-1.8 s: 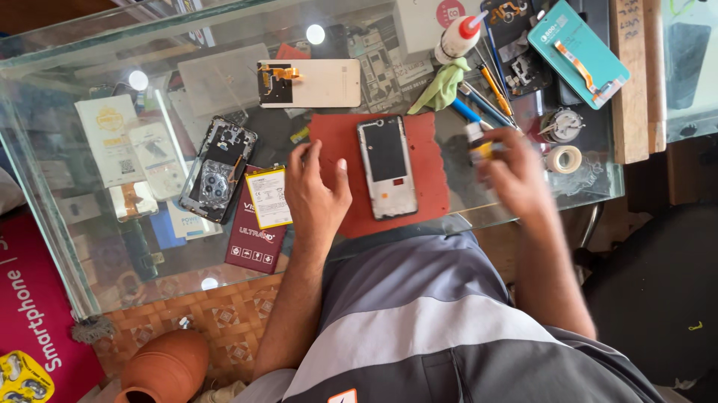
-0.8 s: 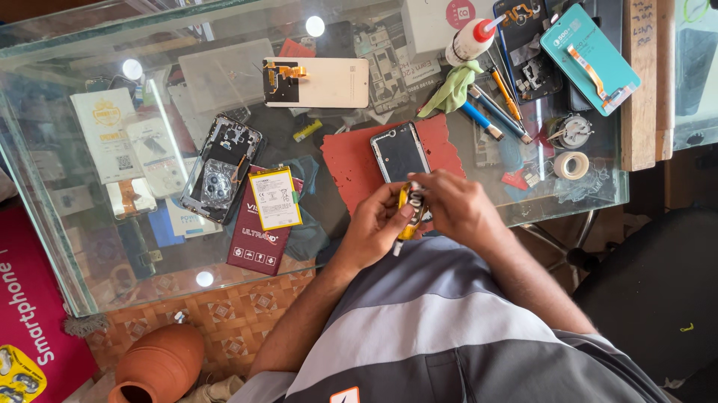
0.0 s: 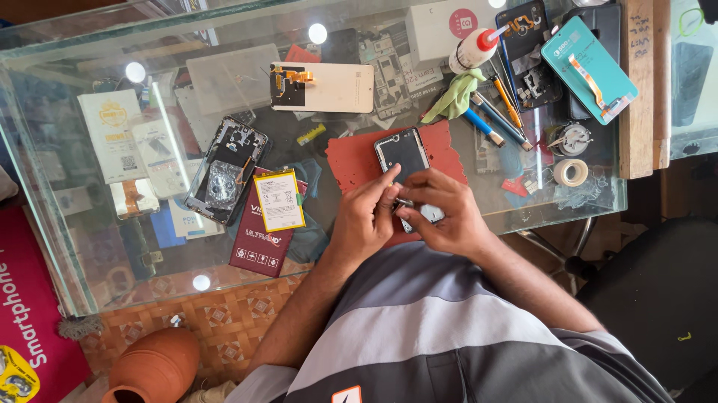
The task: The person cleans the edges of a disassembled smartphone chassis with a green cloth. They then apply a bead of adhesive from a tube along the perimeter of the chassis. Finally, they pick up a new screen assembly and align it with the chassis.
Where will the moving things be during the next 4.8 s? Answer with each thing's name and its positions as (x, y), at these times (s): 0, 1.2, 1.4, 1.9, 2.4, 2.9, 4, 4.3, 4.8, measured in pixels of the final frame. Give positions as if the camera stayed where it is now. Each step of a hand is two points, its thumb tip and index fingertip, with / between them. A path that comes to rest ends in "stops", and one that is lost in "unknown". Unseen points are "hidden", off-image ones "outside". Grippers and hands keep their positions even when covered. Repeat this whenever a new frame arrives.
smartphone chassis: (407, 170) (407, 170) (407, 170) (421, 199) (421, 200) (419, 200) (414, 207) (412, 216) (413, 217)
yellow adhesive tube: (402, 201) (373, 149) (370, 144) (366, 154) (369, 153) (365, 154) (357, 173) (362, 176) (363, 176)
green cloth: (454, 97) (457, 93) (467, 106) (421, 151) (419, 153) (416, 154) (460, 162) (420, 170) (421, 178)
left hand: (398, 187)/(401, 167) (388, 153)/(371, 133) (387, 151)/(378, 141) (394, 163)/(396, 157) (394, 165)/(395, 161) (391, 165)/(396, 157) (392, 179)/(395, 167) stops
right hand: (403, 208)/(402, 189) (450, 100)/(469, 102) (468, 116)/(482, 118) (418, 165)/(413, 151) (416, 165)/(413, 152) (415, 169)/(410, 157) (455, 175)/(455, 163) (419, 186)/(414, 173) (422, 194)/(420, 185)

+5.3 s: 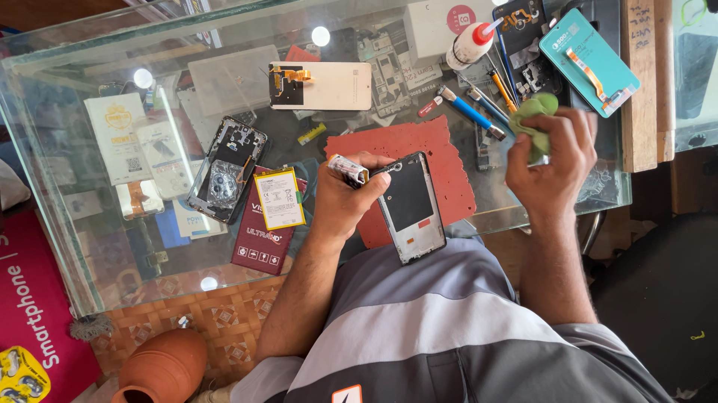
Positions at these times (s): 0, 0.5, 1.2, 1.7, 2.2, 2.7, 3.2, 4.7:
smartphone chassis: (409, 208) (403, 190) (397, 194) (397, 194) (397, 194) (397, 194) (397, 194) (388, 184)
yellow adhesive tube: (348, 171) (346, 150) (383, 165) (385, 172) (387, 181) (398, 170) (418, 180) (454, 144)
green cloth: (534, 121) (511, 123) stops
left hand: (388, 177)/(392, 165) (378, 158)/(381, 148) (391, 169)/(373, 157) (389, 166)/(392, 183) (387, 167)/(397, 189) (391, 180)/(396, 165) (389, 184)/(378, 187) (385, 152)/(364, 133)
right hand: (521, 135)/(530, 126) (466, 151)/(471, 139) (395, 172)/(396, 150) (401, 174)/(394, 163) (404, 186)/(397, 173) (414, 174)/(415, 157) (430, 185)/(425, 168) (458, 149)/(448, 133)

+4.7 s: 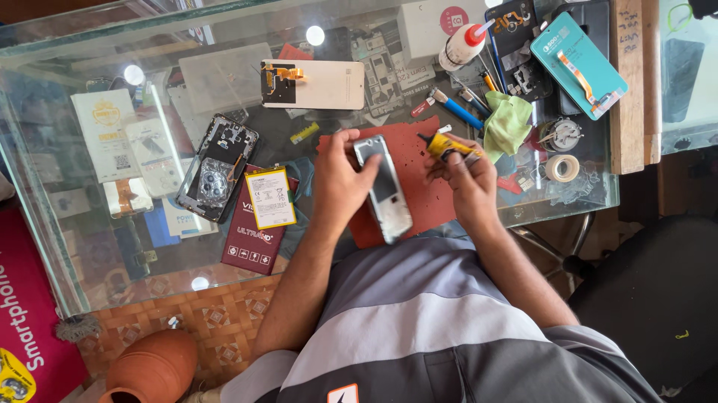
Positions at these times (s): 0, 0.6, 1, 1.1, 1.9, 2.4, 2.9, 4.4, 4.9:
yellow adhesive tube: (449, 149) (423, 140) (417, 129) (417, 129) (425, 120) (425, 121) (436, 117) (415, 144) (414, 144)
left hand: (380, 156)/(359, 137) (370, 159)/(366, 152) (382, 163)/(380, 148) (383, 164)/(382, 149) (385, 166)/(383, 149) (386, 168)/(385, 148) (381, 166)/(379, 148) stops
right hand: (453, 154)/(443, 138) (416, 149)/(416, 135) (390, 152)/(408, 125) (391, 151)/(410, 123) (399, 149)/(423, 113) (395, 154)/(422, 113) (410, 146)/(437, 107) (414, 150)/(418, 133) (413, 151)/(416, 132)

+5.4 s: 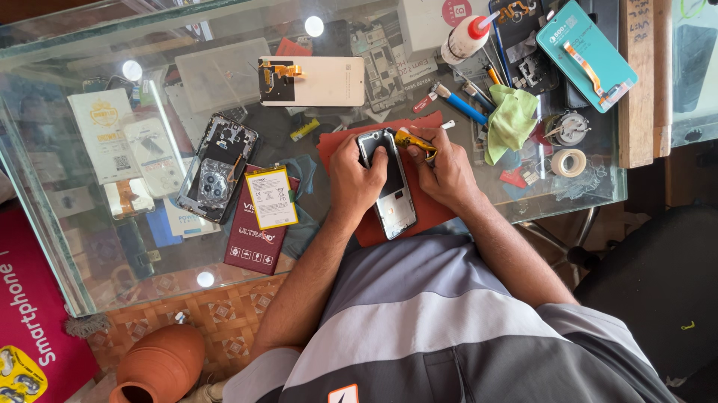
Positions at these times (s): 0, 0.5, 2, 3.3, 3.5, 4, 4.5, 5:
left hand: (382, 147)/(377, 149) (381, 148)/(378, 145) (379, 147)/(374, 142) (374, 144)/(373, 115) stops

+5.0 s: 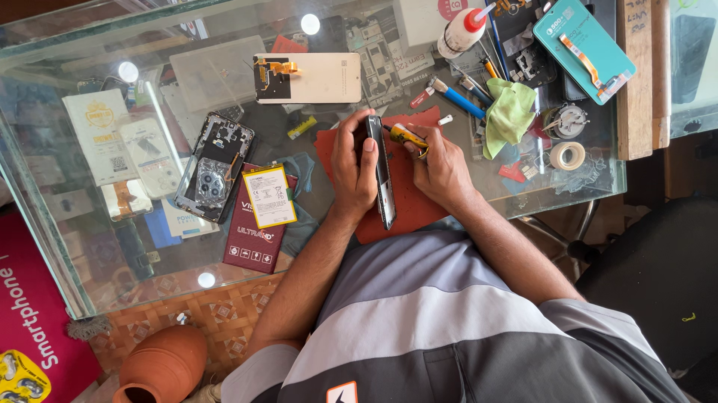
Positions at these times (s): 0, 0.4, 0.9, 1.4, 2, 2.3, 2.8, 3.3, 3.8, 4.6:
yellow adhesive tube: (407, 139) (409, 141) (409, 146) (411, 150) (411, 155) (412, 158) (412, 162) (413, 167) (414, 172) (417, 182)
right hand: (411, 147)/(415, 131) (417, 152)/(415, 133) (420, 156)/(415, 136) (419, 160)/(418, 140) (416, 163)/(418, 147) (419, 166)/(417, 149) (421, 172)/(418, 153) (419, 174)/(418, 157) (425, 182)/(419, 162) (426, 190)/(421, 172)

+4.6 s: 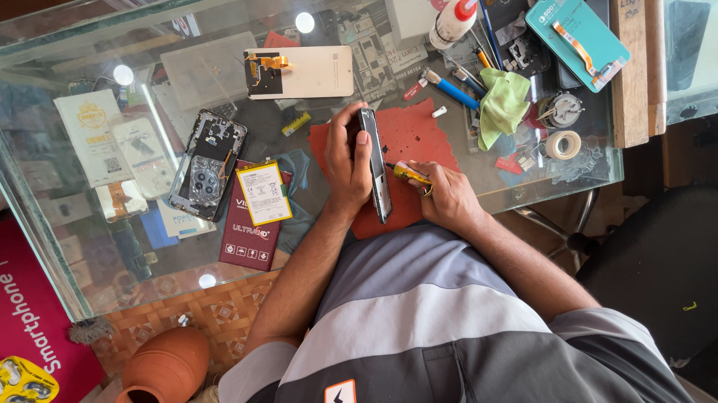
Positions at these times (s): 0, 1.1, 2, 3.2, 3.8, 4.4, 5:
yellow adhesive tube: (412, 176) (415, 186) (416, 193) (419, 203) (420, 208) (421, 211) (454, 169)
left hand: (363, 132)/(359, 105) (362, 130)/(359, 102) (362, 130)/(359, 102) (362, 131)/(359, 103) (363, 131)/(360, 103) (362, 132)/(359, 104) (350, 137)/(352, 138)
right hand: (421, 184)/(416, 166) (423, 195)/(420, 176) (431, 206)/(425, 188) (431, 211)/(429, 198) (436, 214)/(427, 202) (437, 219)/(422, 202) (459, 173)/(450, 158)

